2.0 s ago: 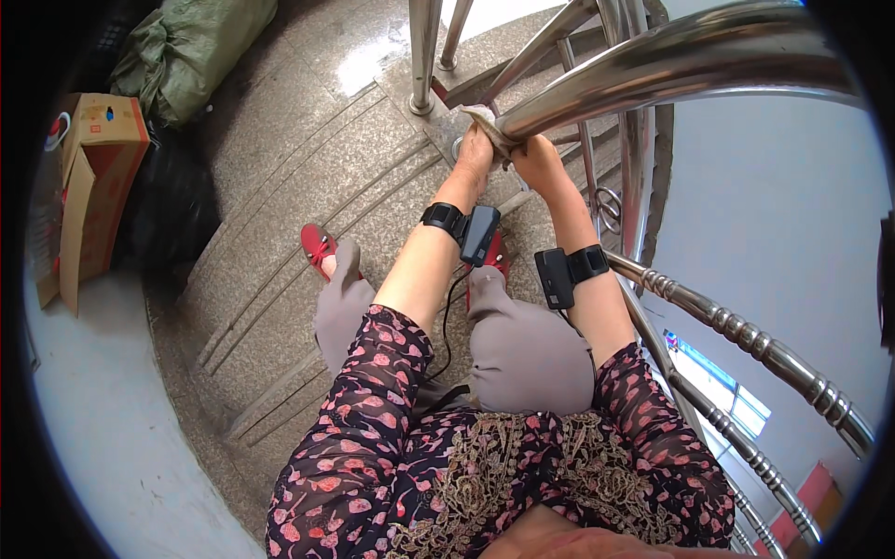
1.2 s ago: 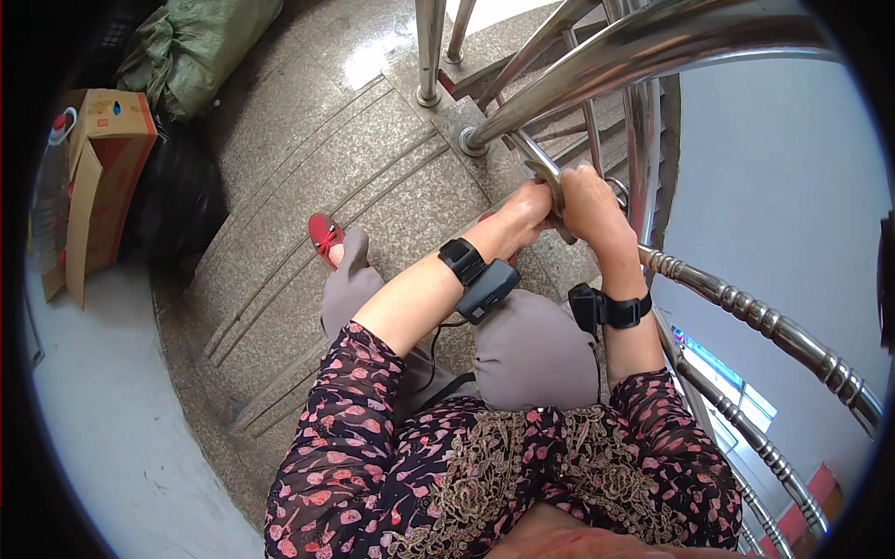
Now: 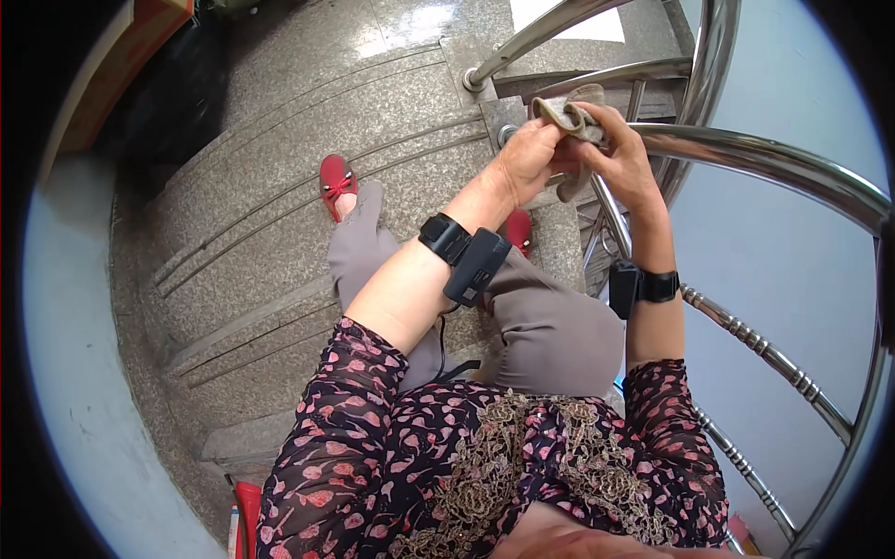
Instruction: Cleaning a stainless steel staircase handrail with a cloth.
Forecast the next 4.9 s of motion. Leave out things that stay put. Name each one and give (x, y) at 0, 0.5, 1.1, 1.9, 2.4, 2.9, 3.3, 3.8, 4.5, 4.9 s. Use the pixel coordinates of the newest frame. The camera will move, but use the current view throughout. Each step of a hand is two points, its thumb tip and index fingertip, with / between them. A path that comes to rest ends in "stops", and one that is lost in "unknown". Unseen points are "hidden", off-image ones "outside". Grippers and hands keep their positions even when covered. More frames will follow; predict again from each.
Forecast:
grey-beige cleaning cloth: (573, 126) (576, 132) (616, 90) (698, 7) outside (530, 54) (546, 33) (683, 162) (854, 296) (846, 274)
left hand: (568, 117)/(588, 122) (509, 74)/(520, 76) (500, 77)/(516, 79) (516, 81)/(529, 80) (511, 83)/(524, 83) (510, 84)/(525, 86) (531, 81)/(508, 63) (656, 205)/(673, 135) (826, 304)/(846, 280) (818, 272)/(834, 262)
right hand: (579, 140)/(577, 104) (571, 152)/(572, 144) (522, 152)/(523, 137) (744, 32)/(728, 19) outside (546, 27)/(556, 30) (576, 20)/(566, 18) (686, 241)/(733, 187) (835, 320)/(862, 322) (835, 303)/(859, 302)

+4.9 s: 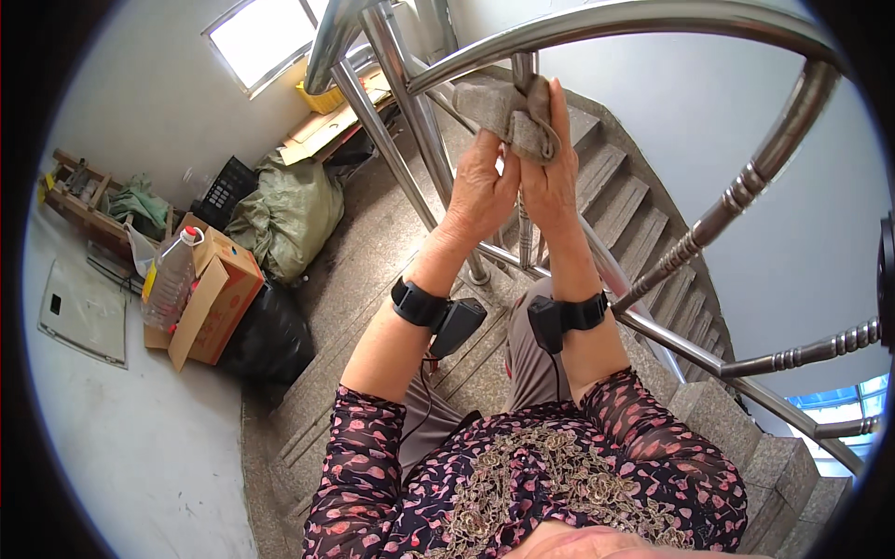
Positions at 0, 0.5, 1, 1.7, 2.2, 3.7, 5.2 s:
grey-beige cleaning cloth: (508, 115) (537, 145) (555, 162) (552, 203) (541, 246) (534, 226) (553, 179)
left hand: (512, 146)/(516, 123) (533, 179)/(526, 158) (551, 206)/(535, 185) (558, 254)/(553, 238) (545, 278)/(544, 263) (547, 256)/(547, 233) (534, 167)/(552, 169)
right hand: (516, 133)/(560, 83) (531, 149)/(549, 123) (538, 159)/(552, 137) (537, 202)/(542, 174) (542, 242)/(538, 223) (531, 224)/(531, 202) (563, 178)/(566, 167)

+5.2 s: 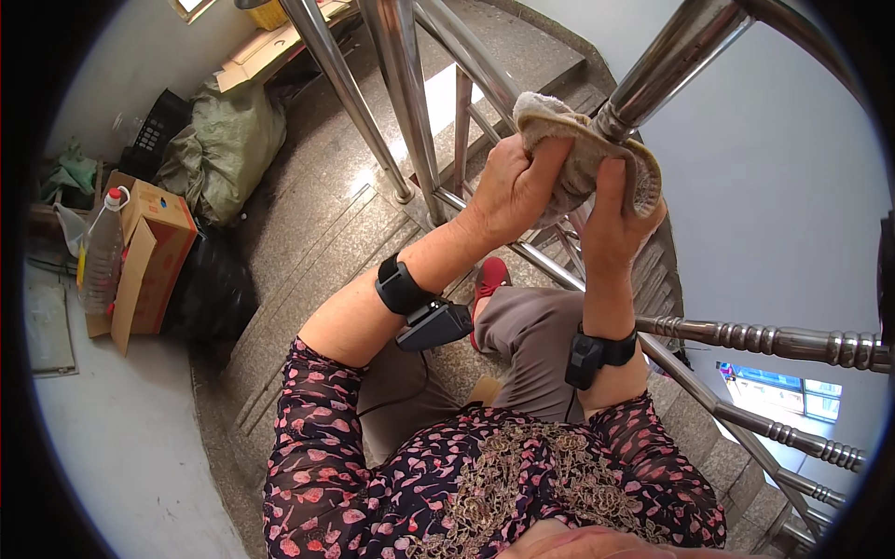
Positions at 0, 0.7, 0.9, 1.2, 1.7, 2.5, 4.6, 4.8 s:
grey-beige cleaning cloth: (585, 154) (588, 159) (585, 169) (580, 179) (571, 176) (582, 173) (556, 181) (552, 187)
left hand: (566, 134)/(582, 136) (581, 168)/(593, 152) (565, 138)/(583, 159) (559, 130)/(576, 174) (559, 137)/(560, 147) (598, 195)/(585, 129) (559, 218)/(563, 197) (552, 222)/(549, 201)
right hand: (601, 158)/(604, 139) (617, 148)/(609, 144) (615, 150)/(606, 150) (616, 150)/(621, 144) (607, 148)/(611, 144) (610, 153)/(608, 150) (550, 171)/(579, 158) (545, 173)/(574, 161)

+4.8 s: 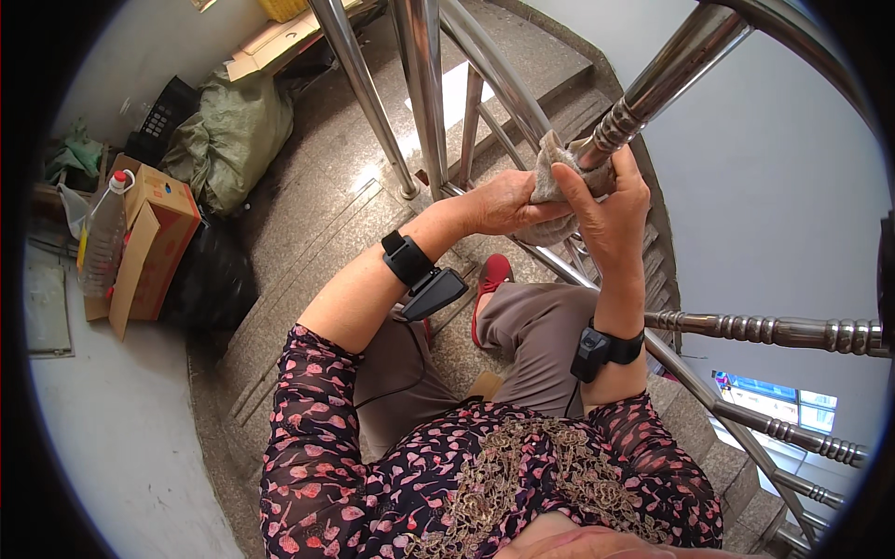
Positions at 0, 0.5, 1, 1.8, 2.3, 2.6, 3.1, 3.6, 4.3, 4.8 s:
grey-beige cleaning cloth: (562, 182) (556, 188) (565, 184) (571, 166) (589, 176) (585, 163) (594, 149) (595, 159) (582, 176) (572, 187)
left hand: (560, 216)/(557, 197) (559, 222)/(554, 199) (580, 199)/(564, 180) (573, 211)/(570, 180) (585, 179)/(563, 172) (596, 179)/(583, 144) (585, 158)/(592, 106) (585, 170)/(596, 120) (570, 146)/(593, 132) (561, 142)/(584, 167)
right hand: (557, 166)/(585, 156) (550, 173)/(585, 170) (597, 155)/(600, 173) (559, 168)/(582, 141) (619, 154)/(601, 152) (617, 146)/(624, 133) (603, 158)/(619, 133) (594, 157)/(615, 133) (581, 157)/(609, 138) (603, 151)/(612, 145)

